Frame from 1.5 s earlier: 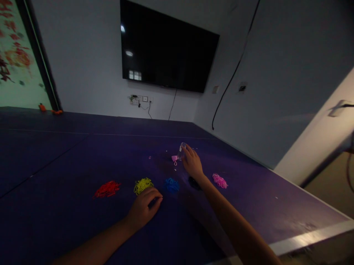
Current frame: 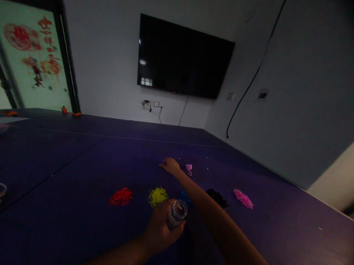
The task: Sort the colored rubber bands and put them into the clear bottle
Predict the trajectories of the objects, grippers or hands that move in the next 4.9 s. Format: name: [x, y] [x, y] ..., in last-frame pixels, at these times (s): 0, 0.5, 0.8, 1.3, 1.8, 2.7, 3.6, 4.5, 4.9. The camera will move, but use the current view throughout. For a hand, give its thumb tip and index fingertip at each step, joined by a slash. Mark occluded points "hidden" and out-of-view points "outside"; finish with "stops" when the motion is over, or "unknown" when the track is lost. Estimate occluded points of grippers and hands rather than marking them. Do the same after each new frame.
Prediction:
clear plastic bottle: [176, 214] [179, 215] [180, 215] [180, 216] [182, 225] [184, 223] [181, 219] [181, 211] [180, 211]
small bunch of black rubber bands: hidden hidden hidden hidden hidden [212, 195] [207, 193] [212, 189] [198, 183]
left hand: [181, 221]/[180, 206] [184, 223]/[183, 210] [184, 224]/[183, 209] [184, 227]/[183, 210] [183, 233]/[186, 214] [182, 230]/[185, 210] [184, 231]/[183, 209] [181, 221]/[180, 203] [181, 219]/[180, 203]
right hand: [161, 164]/[164, 164] [164, 164]/[162, 163] [164, 164]/[165, 161] [165, 164]/[165, 164] [237, 186]/[237, 189] [214, 193]/[211, 190] [212, 194]/[207, 193] [214, 185]/[210, 185] [198, 184]/[197, 182]

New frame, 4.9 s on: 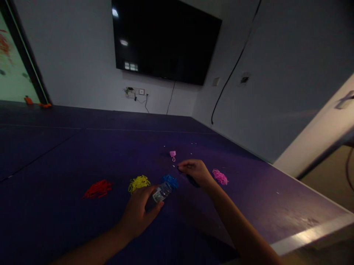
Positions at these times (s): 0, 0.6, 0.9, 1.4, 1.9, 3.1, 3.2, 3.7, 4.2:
small bunch of black rubber bands: [178, 169] [168, 181] [165, 181] hidden hidden hidden hidden hidden hidden
left hand: [161, 203]/[160, 188] [160, 200]/[160, 187] [160, 201]/[160, 187] [160, 201]/[159, 186] [158, 198]/[158, 185] [161, 201]/[159, 187] [159, 197]/[156, 185] stops
right hand: [178, 169]/[178, 168] [169, 181]/[169, 178] [167, 181]/[166, 178] [165, 189]/[164, 171] [172, 176]/[170, 172] [173, 183]/[170, 184] [178, 174]/[175, 173] [169, 184]/[166, 178] [171, 183]/[166, 180]

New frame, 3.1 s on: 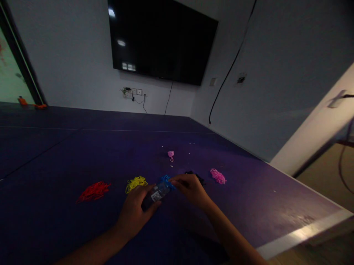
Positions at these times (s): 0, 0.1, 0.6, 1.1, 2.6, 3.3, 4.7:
bunch of black rubber bands: [196, 179] [196, 179] [196, 179] [196, 179] [196, 179] [196, 179] [190, 176]
right hand: [171, 183]/[168, 184] [176, 174]/[173, 173] [167, 184]/[164, 178] [169, 183]/[164, 181] [163, 179]/[161, 177] [163, 184]/[161, 176] [192, 176]/[192, 171]

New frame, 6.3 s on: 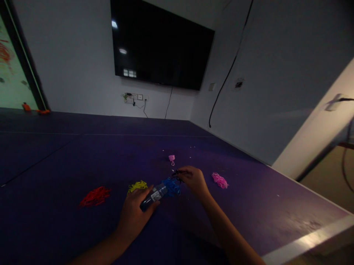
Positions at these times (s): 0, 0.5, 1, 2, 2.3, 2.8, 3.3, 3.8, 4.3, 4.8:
clear plastic bottle: [154, 197] [154, 197] [155, 198] [154, 195] [155, 196] [154, 196] [154, 194] [149, 191] [149, 191] [157, 205]
bunch of black rubber bands: [179, 175] [168, 184] [166, 190] [165, 187] [166, 187] [164, 187] hidden hidden hidden hidden
left hand: [157, 201]/[154, 187] [157, 201]/[154, 189] [158, 203]/[156, 189] [157, 200]/[154, 188] [158, 202]/[155, 189] [158, 200]/[155, 188] [157, 199]/[153, 187] [153, 196]/[149, 185] [152, 196]/[149, 185] [160, 212]/[158, 195]
right hand: [178, 175]/[176, 173] [167, 186]/[164, 185] [170, 190]/[163, 192] [169, 185]/[166, 179] [167, 185]/[167, 181] [169, 179]/[166, 174] [171, 176]/[165, 175] [165, 189]/[166, 202] [163, 191]/[159, 200] [164, 188]/[163, 197]

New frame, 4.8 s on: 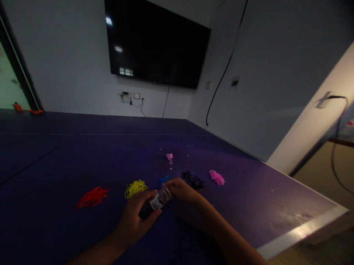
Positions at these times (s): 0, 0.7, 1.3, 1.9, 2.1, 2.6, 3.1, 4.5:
clear plastic bottle: [155, 203] [162, 218] [155, 202] [143, 184] stops
bunch of yellow rubber bands: [136, 189] [134, 191] [137, 186] [150, 162] [149, 165] [150, 170] [150, 169] [138, 191]
left hand: [158, 211]/[156, 194] [163, 229]/[165, 205] [159, 208]/[158, 193] [147, 187]/[147, 185] stops
right hand: [162, 187]/[161, 195] [137, 199]/[131, 184] [145, 181]/[136, 182] [153, 163]/[147, 163] [153, 165]/[146, 166] [153, 173]/[146, 171] [151, 174]/[145, 167] [149, 165]/[142, 161]

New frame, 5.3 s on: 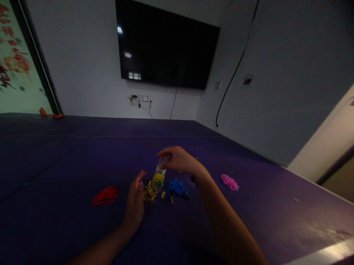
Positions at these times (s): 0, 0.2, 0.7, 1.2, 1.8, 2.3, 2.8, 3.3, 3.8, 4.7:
clear plastic bottle: [160, 174] [152, 175] [168, 223] [174, 231] [159, 188] [156, 183] stops
bunch of yellow rubber bands: [158, 180] [151, 181] [159, 227] [159, 235] [154, 199] [152, 194] stops
bunch of red rubber bands: [106, 196] [106, 196] [106, 196] [104, 197] [159, 164] [164, 154] [162, 159] [164, 163] [163, 166] [162, 167]
left hand: [141, 181]/[144, 173] [152, 185]/[145, 174] [168, 239]/[165, 210] [171, 250]/[168, 215] [163, 200]/[158, 185] [160, 194]/[156, 186] [160, 193]/[157, 185] stops
right hand: [160, 168]/[156, 157] [149, 170]/[147, 159] [117, 189]/[111, 179] [104, 199]/[99, 201] [157, 170]/[152, 171] [159, 160]/[157, 160] [159, 165]/[156, 166] [163, 171]/[160, 169] [166, 168]/[160, 170] [165, 166]/[157, 162]

